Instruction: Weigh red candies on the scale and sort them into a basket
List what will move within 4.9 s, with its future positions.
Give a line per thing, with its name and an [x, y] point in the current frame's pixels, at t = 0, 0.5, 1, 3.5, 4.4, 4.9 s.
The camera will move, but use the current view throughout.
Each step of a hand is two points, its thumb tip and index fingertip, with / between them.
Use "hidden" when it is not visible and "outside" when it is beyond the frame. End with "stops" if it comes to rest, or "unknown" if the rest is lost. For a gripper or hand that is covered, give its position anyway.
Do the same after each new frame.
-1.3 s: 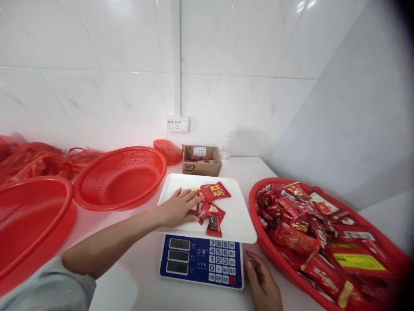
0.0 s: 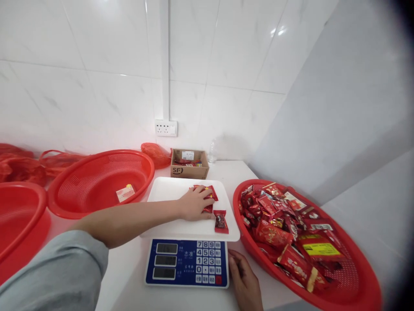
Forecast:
bunch of red candy packets: [204, 197] [185, 183] hidden [109, 185] stops
left hand: [214, 218]/[214, 204] [188, 185]/[188, 181] [141, 178]/[139, 168] [181, 197]/[184, 188] [173, 195]/[178, 190] [177, 200]/[183, 195]
right hand: [230, 257]/[225, 252] [230, 257]/[224, 252] [230, 256]/[224, 252] [246, 233]/[245, 232] [236, 219]/[235, 211] unknown

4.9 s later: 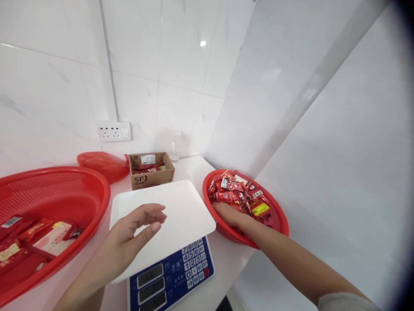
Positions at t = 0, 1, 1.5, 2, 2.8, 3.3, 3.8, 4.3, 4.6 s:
red candy with cream label: hidden [167, 207] [169, 208] [174, 215] [179, 220] [175, 218] [179, 223] [182, 230] [180, 224]
orange-red packet with gold lettering: hidden [191, 212] [207, 212] [200, 222] [212, 219] [212, 216] [210, 225] [210, 229] [214, 223]
dark red foil candy: hidden [183, 204] [194, 204] [194, 212] [197, 210] [200, 208] [200, 217] stops
left hand: [158, 219]/[162, 210] [171, 208]/[171, 208] [164, 211]/[167, 200] [169, 223]/[170, 205] [168, 226]/[167, 218] [166, 221]/[162, 216] [171, 230]/[168, 214] [175, 236]/[168, 223] [172, 233]/[167, 215]

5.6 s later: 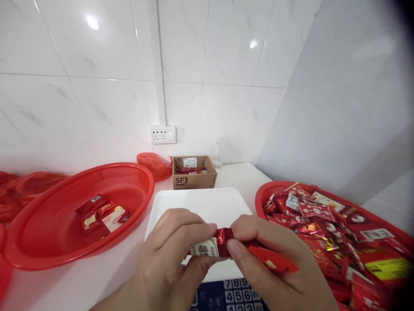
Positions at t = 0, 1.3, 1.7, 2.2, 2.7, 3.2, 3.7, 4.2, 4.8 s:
red candy with cream label: [209, 245] [206, 216] stops
orange-red packet with gold lettering: [272, 260] [228, 236] [206, 216] [208, 232] [215, 232] [224, 235] [228, 243] [224, 240] [226, 238]
dark red foil candy: hidden [229, 225] [242, 230] [242, 232] [242, 235] [247, 232] [251, 236] [248, 232] [252, 230]
left hand: [219, 244]/[217, 230] [217, 233]/[225, 220] [204, 215]/[203, 225] [216, 243]/[222, 228] [212, 235]/[229, 227] [215, 239]/[225, 229] [213, 239]/[225, 235] [207, 234]/[220, 231] [212, 242]/[218, 231]
right hand: [233, 237]/[236, 262] [215, 232]/[206, 193] [216, 224]/[212, 234] [214, 227]/[218, 260] [208, 246]/[202, 217] [209, 244]/[207, 223] [209, 247]/[217, 240] [211, 247]/[215, 235] [214, 245]/[219, 235]

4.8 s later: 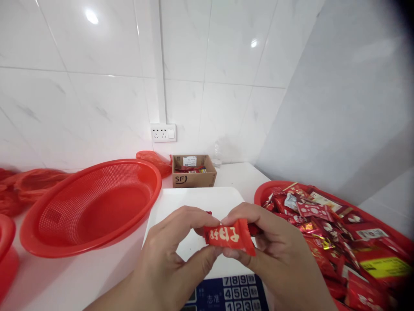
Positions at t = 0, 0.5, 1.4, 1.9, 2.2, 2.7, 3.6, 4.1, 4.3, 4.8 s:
orange-red packet with gold lettering: [228, 236] [227, 232] [220, 235] [220, 238] [221, 239] [226, 246] [230, 234] [219, 231] [220, 233] [217, 230]
dark red foil candy: [254, 229] [252, 230] [248, 231] [252, 233] [253, 234] [250, 240] [256, 232] [251, 228] [254, 230] [252, 233]
left hand: [213, 240]/[220, 229] [212, 237]/[218, 229] [216, 221]/[221, 250] [218, 217]/[219, 249] [220, 222]/[218, 249] [217, 223]/[223, 256] [218, 237]/[223, 228] [216, 239]/[225, 227] [222, 241]/[223, 222] [217, 233]/[215, 224]
right hand: [216, 243]/[220, 234] [213, 240]/[216, 232] [220, 229]/[223, 244] [223, 224]/[221, 253] [223, 223]/[221, 250] [224, 264]/[210, 241] [223, 237]/[224, 237] [224, 222]/[222, 228] [225, 220]/[229, 242] [219, 227]/[214, 236]

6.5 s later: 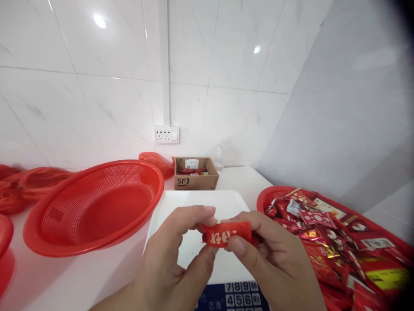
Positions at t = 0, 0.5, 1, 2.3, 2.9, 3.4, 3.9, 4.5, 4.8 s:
orange-red packet with gold lettering: [226, 234] [228, 236] [230, 240] [216, 234] [219, 238] [219, 235] [221, 239] [222, 244] [220, 240]
dark red foil candy: [256, 239] [254, 234] hidden hidden [250, 247] [256, 245] [254, 245] [257, 247] [252, 244]
left hand: [208, 242]/[213, 213] [212, 227]/[210, 229] [216, 247]/[212, 233] [202, 244]/[216, 211] [209, 245]/[204, 202] [207, 244]/[200, 200] [210, 245]/[202, 206] [206, 243]/[204, 214] [207, 240]/[196, 209]
right hand: [222, 229]/[217, 240] [217, 245]/[217, 224] [218, 251]/[220, 242] [235, 237]/[224, 232] [235, 235]/[231, 246] [234, 228]/[225, 227] [237, 228]/[228, 235] [238, 233]/[233, 243] [218, 255]/[219, 227]

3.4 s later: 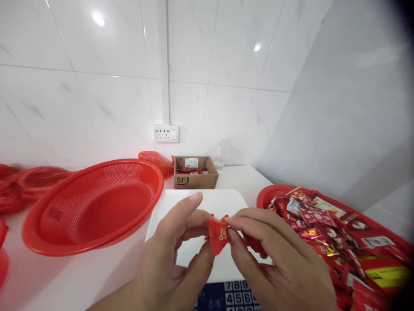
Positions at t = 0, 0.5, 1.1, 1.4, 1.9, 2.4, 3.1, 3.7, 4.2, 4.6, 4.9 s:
orange-red packet with gold lettering: [219, 234] [221, 239] [222, 243] [220, 239] [223, 244] [218, 241] [229, 241] [236, 240] [228, 237] [221, 236] [228, 239]
dark red foil candy: [256, 244] [254, 244] [257, 246] [252, 243] [256, 251] [252, 249] [259, 246] [267, 245] [257, 237] hidden hidden
left hand: [207, 243]/[199, 199] [209, 244]/[201, 205] [205, 243]/[203, 213] [206, 239]/[195, 208] [216, 243]/[203, 223] [212, 240]/[193, 230] [224, 247]/[230, 222] [219, 246]/[228, 232] [208, 239]/[218, 228] [218, 237]/[229, 227] [217, 236]/[228, 233]
right hand: [234, 227]/[224, 226] [237, 227]/[228, 234] [238, 232]/[233, 242] [218, 254]/[219, 226] [231, 242]/[230, 249] [218, 255]/[219, 241] [226, 244]/[226, 239] [221, 243]/[229, 249] [217, 252]/[226, 231] [233, 225]/[239, 258] [242, 229]/[250, 271]

